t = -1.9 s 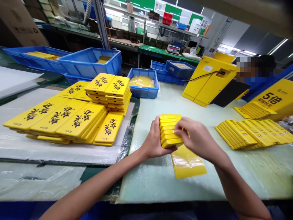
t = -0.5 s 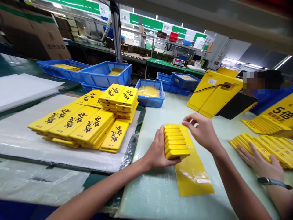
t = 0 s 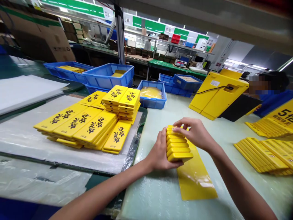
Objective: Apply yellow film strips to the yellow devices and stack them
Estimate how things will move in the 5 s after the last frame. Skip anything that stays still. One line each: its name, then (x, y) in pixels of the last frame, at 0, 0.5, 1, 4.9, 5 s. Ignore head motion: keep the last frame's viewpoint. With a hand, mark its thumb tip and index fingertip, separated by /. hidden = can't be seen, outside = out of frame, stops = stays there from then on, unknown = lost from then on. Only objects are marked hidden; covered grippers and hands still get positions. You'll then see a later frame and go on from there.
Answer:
first stack of yellow devices: (178, 144) (178, 143) (176, 145) (256, 153) (256, 153)
left hand: (183, 166)/(168, 127) (182, 165)/(168, 127) (178, 171)/(164, 129) unknown
right hand: (176, 128)/(176, 130) (175, 127)/(174, 130) (159, 91)/(159, 91) (136, 91)/(137, 91) (133, 95)/(132, 98)

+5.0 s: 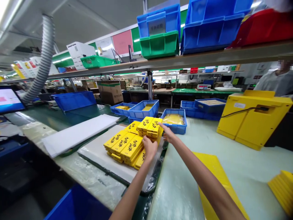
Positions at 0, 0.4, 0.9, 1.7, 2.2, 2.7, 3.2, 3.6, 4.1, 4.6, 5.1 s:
second stack of yellow devices: (155, 128) (158, 130) (162, 130) (198, 188) (189, 166) (190, 167) (191, 167) (192, 168) (193, 167) (195, 169) (195, 169)
yellow film backing sheet: (217, 182) (217, 182) (217, 182) (217, 182) (217, 182) (230, 201) (228, 203) (232, 206) stops
yellow film strip: hidden hidden hidden hidden hidden hidden hidden hidden (220, 179) (192, 147) (195, 151)
left hand: (156, 141)/(150, 134) (157, 144)/(152, 137) (159, 144)/(158, 138) (200, 215)/(190, 163) (197, 186)/(181, 148) (198, 185)/(183, 148) (197, 185)/(183, 149) (198, 186)/(182, 149) (198, 187)/(182, 149) (198, 189)/(181, 149) (199, 190)/(182, 149)
right hand: (158, 122)/(157, 125) (159, 125)/(156, 129) (161, 125)/(157, 129) (198, 158)/(190, 187) unknown

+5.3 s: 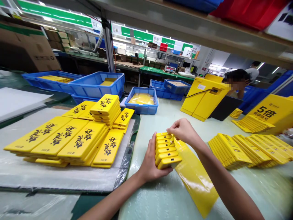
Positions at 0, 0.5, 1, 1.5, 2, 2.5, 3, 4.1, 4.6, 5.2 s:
yellow film backing sheet: (194, 173) (194, 173) (194, 173) (194, 173) (190, 167) (192, 168) (193, 173) stops
yellow film strip: (172, 137) (170, 133) (164, 134) hidden hidden hidden hidden hidden hidden hidden
yellow film strip: hidden hidden hidden hidden hidden hidden (185, 168) (178, 148) (174, 144) (169, 145)
right hand: (168, 132)/(170, 135) (172, 129)/(171, 126) (167, 133)/(168, 133) (173, 132)/(177, 136) (185, 164)/(184, 164) (184, 165)/(185, 164) (185, 159)/(189, 163) (172, 139)/(176, 144) (173, 143)/(175, 138) (171, 144)/(174, 138)

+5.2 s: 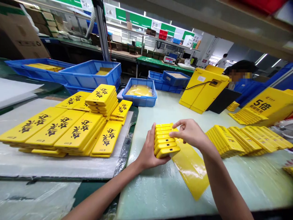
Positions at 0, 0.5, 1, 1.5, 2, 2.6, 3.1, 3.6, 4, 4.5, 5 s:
yellow film strip: hidden hidden hidden (180, 138) (174, 145) (175, 150) (176, 149) (176, 150) (176, 141) (167, 145) hidden
right hand: (169, 135)/(171, 129) (185, 137)/(182, 138) (179, 139)/(182, 137) (186, 134)/(186, 137) (170, 137)/(176, 141) (169, 138)/(174, 143) (169, 137)/(175, 142) (169, 139)/(174, 144) (181, 137)/(180, 132) (170, 143)/(173, 141) (170, 136)/(176, 137)

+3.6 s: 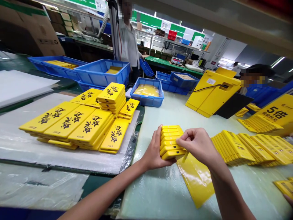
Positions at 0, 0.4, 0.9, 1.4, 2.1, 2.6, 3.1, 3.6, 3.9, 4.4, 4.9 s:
yellow film strip: (184, 152) (184, 143) (175, 146) hidden hidden hidden hidden hidden hidden hidden hidden
yellow film strip: hidden hidden hidden hidden hidden (185, 156) (179, 151) (175, 152) (175, 151) (176, 151) (171, 152)
right hand: (177, 141)/(181, 145) (190, 139)/(188, 134) (179, 144)/(181, 143) (178, 137)/(183, 139) (186, 151)/(187, 150) (188, 156)/(188, 157) (184, 150)/(187, 145) (182, 151)/(184, 146) (183, 152)/(184, 147) (176, 146)/(180, 146) (178, 147)/(179, 151)

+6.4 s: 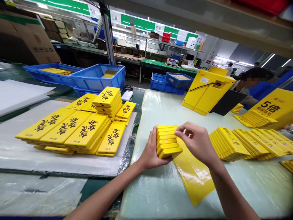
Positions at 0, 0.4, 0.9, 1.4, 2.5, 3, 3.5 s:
left hand: (171, 160)/(157, 125) (172, 160)/(157, 126) (172, 161)/(157, 126) (172, 160)/(157, 126) (172, 162)/(156, 126) (166, 143)/(158, 130) unknown
right hand: (175, 133)/(175, 137) (180, 128)/(179, 132) (178, 127)/(177, 131) (176, 123)/(175, 126) (173, 113)/(174, 116) (128, 93)/(131, 97) (94, 75)/(94, 75)

